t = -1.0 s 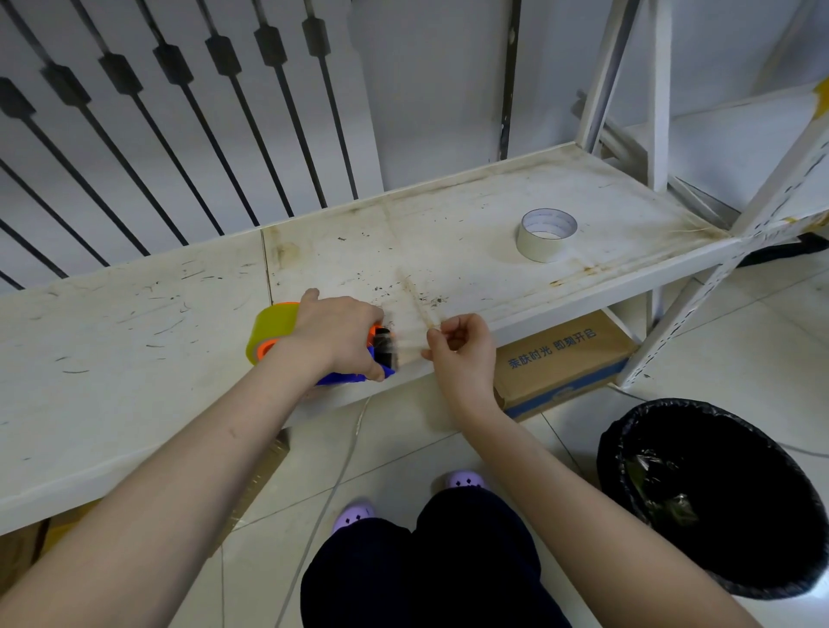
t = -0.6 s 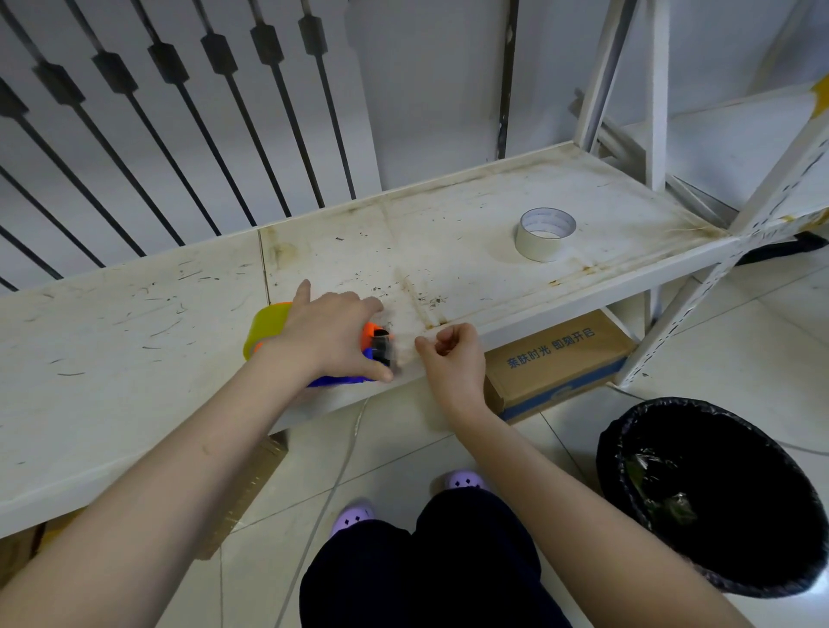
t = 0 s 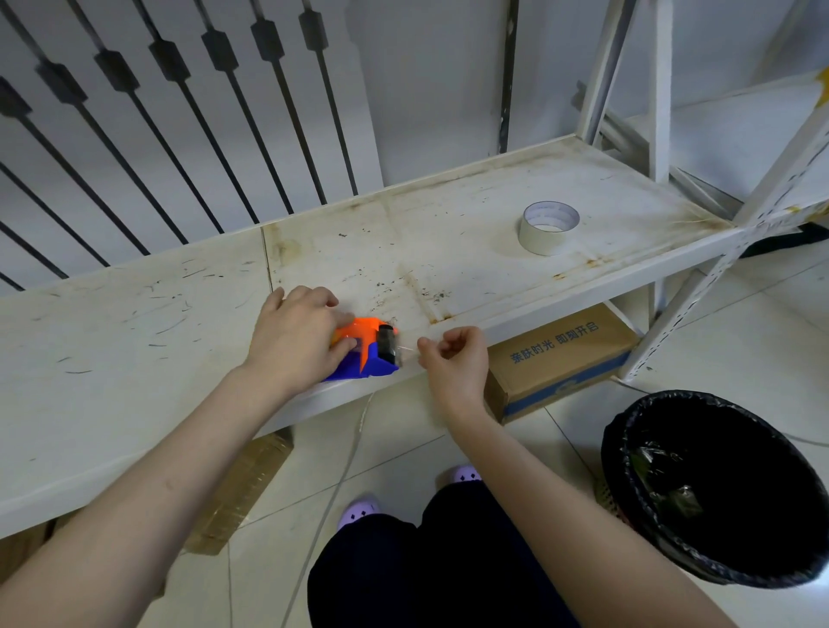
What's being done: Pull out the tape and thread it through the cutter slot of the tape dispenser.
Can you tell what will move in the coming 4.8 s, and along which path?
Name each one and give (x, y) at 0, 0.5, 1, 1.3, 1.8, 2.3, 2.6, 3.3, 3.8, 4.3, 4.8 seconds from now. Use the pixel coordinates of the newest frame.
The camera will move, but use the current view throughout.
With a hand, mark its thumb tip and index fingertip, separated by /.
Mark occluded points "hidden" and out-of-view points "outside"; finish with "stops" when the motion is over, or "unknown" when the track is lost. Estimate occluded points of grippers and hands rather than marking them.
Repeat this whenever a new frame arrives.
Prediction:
orange and blue tape dispenser with yellowish tape roll: (332, 346) (326, 343) (325, 339) (326, 338) (325, 340) (327, 341) (326, 341) (326, 341) (335, 338) (322, 329) (331, 321)
left hand: (357, 335)/(355, 317) (356, 337)/(365, 329) (390, 360)/(383, 334) (387, 360)/(383, 333) (385, 358)/(391, 324) (387, 360)/(379, 333) (386, 359)/(380, 330) (385, 367)/(378, 337) (374, 346)/(376, 292) (355, 329)/(352, 270) (327, 323)/(319, 265)
right hand: (424, 337)/(442, 336) (437, 333)/(446, 327) (415, 332)/(442, 326) (424, 327)/(449, 318) (420, 338)/(443, 332) (420, 339)/(442, 335) (427, 336)/(448, 336) (444, 340)/(447, 340) (433, 303)/(438, 307) (400, 275)/(414, 274) (357, 281)/(372, 283)

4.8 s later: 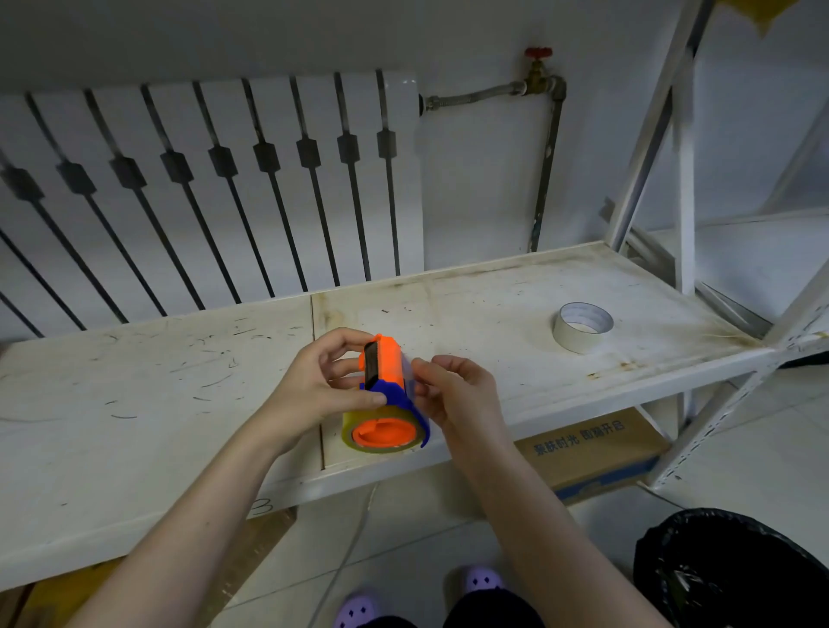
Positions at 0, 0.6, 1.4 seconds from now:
orange and blue tape dispenser with yellowish tape roll: (385, 401) (384, 398) (409, 394)
left hand: (388, 405)/(383, 348) (381, 399)/(379, 346) (397, 334)/(377, 338)
right hand: (412, 365)/(421, 367) (405, 357)/(423, 361) (389, 458)/(440, 364)

